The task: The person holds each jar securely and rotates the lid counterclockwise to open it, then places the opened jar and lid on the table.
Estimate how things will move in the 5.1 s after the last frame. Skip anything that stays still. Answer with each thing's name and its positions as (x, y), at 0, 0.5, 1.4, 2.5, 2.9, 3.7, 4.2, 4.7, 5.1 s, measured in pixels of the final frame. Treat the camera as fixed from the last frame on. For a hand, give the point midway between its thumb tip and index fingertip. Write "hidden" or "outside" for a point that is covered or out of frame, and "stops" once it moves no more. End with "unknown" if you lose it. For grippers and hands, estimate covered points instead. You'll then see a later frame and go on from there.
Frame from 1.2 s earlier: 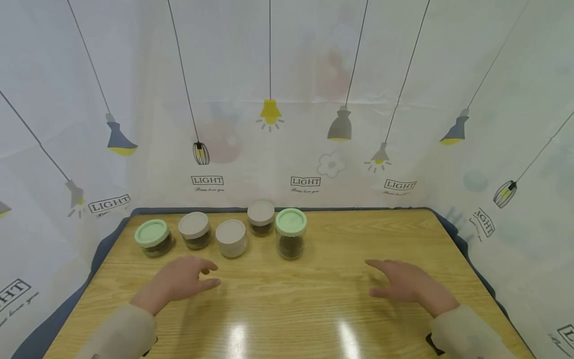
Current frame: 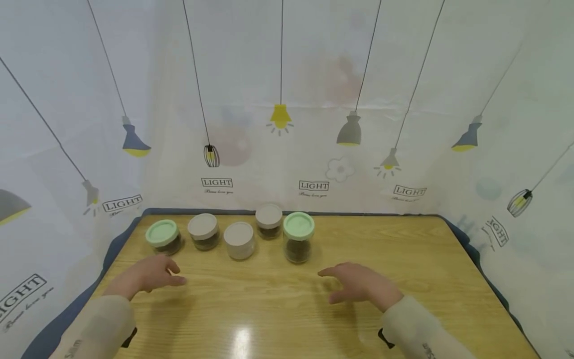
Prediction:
short glass jar with dark contents: (167, 245) (167, 245) (167, 244) (167, 246) (169, 254) (202, 278) (235, 290) (274, 297) (299, 301)
mint green lid: (161, 232) (161, 232) (163, 233) (164, 234) (165, 241) (199, 264) (232, 275) (273, 280) (299, 285)
left hand: (189, 271) (165, 256) (169, 240) (172, 240) (172, 246) (205, 266) (238, 276) (275, 282) (300, 286)

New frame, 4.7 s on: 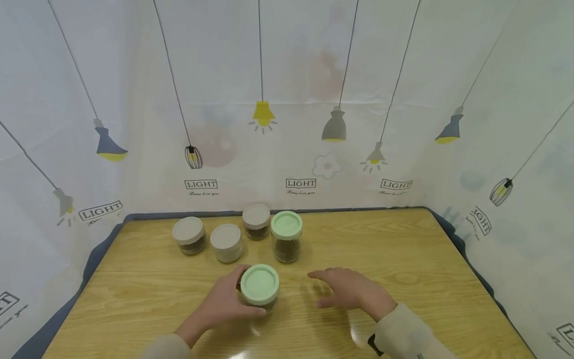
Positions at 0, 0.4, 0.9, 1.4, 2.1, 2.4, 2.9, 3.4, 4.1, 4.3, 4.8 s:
short glass jar with dark contents: (261, 300) (287, 303) (302, 304) (303, 303) (302, 305) (303, 304) (303, 302) (304, 306) (302, 300) (303, 301) (303, 305)
mint green lid: (259, 283) (287, 287) (305, 290) (310, 289) (310, 294) (309, 292) (310, 289) (310, 295) (309, 287) (310, 288) (310, 293)
left hand: (264, 283) (289, 286) (305, 289) stops
right hand: (311, 285) (314, 284) (308, 281) (303, 283) (301, 289) (303, 283) (303, 282) (301, 291) (302, 281) (302, 284) (300, 287)

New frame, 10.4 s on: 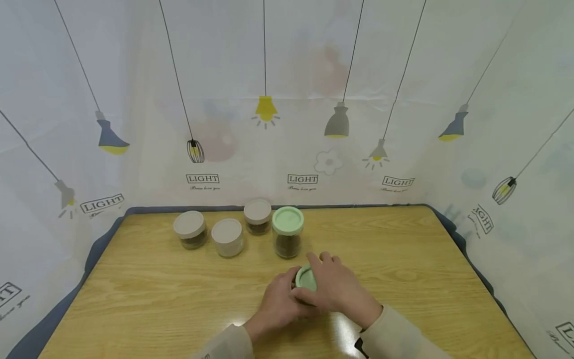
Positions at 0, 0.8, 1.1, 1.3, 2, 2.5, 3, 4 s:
short glass jar with dark contents: (305, 294) (304, 295) (304, 295) (304, 294) (308, 294) (323, 286) (338, 278) (367, 265)
mint green lid: (312, 281) (313, 283) (313, 283) (312, 280) (324, 275) (345, 269) (368, 270) (398, 290)
right hand: (301, 269) (304, 278) (305, 279) (306, 275) (317, 268) (339, 263) (360, 265) (389, 285)

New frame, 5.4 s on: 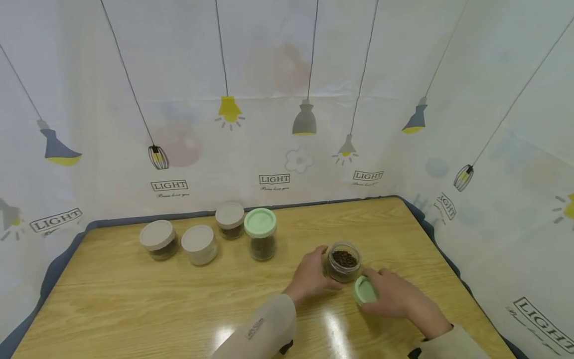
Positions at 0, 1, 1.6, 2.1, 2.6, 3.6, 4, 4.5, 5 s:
mint green lid: (367, 291) (364, 302) (358, 302) (355, 303) stops
left hand: (334, 260) (310, 272) (302, 275) unknown
right hand: (359, 284) (358, 290) (356, 297) (353, 299) (358, 284) (294, 274) (276, 282) (274, 289) (271, 292)

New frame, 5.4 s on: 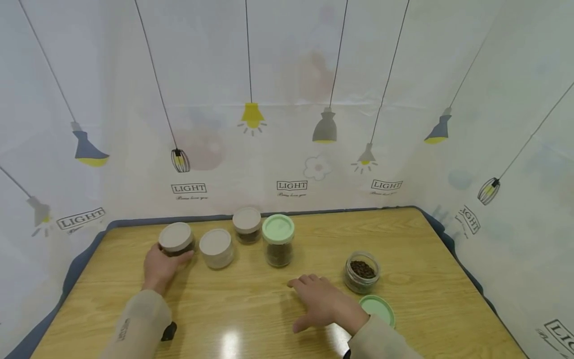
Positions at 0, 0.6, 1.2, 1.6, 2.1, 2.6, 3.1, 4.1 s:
glass jar with gray lid: (178, 241) (178, 241) (175, 244) (169, 248) (175, 263) (192, 279) (227, 292) (277, 297)
left hand: (184, 244) (186, 241) (183, 242) (178, 247) (184, 260) (202, 275) (234, 287) (280, 292)
right hand: (290, 299) (290, 299) (292, 299) (290, 300) (288, 301) (288, 303) (289, 302) (280, 288)

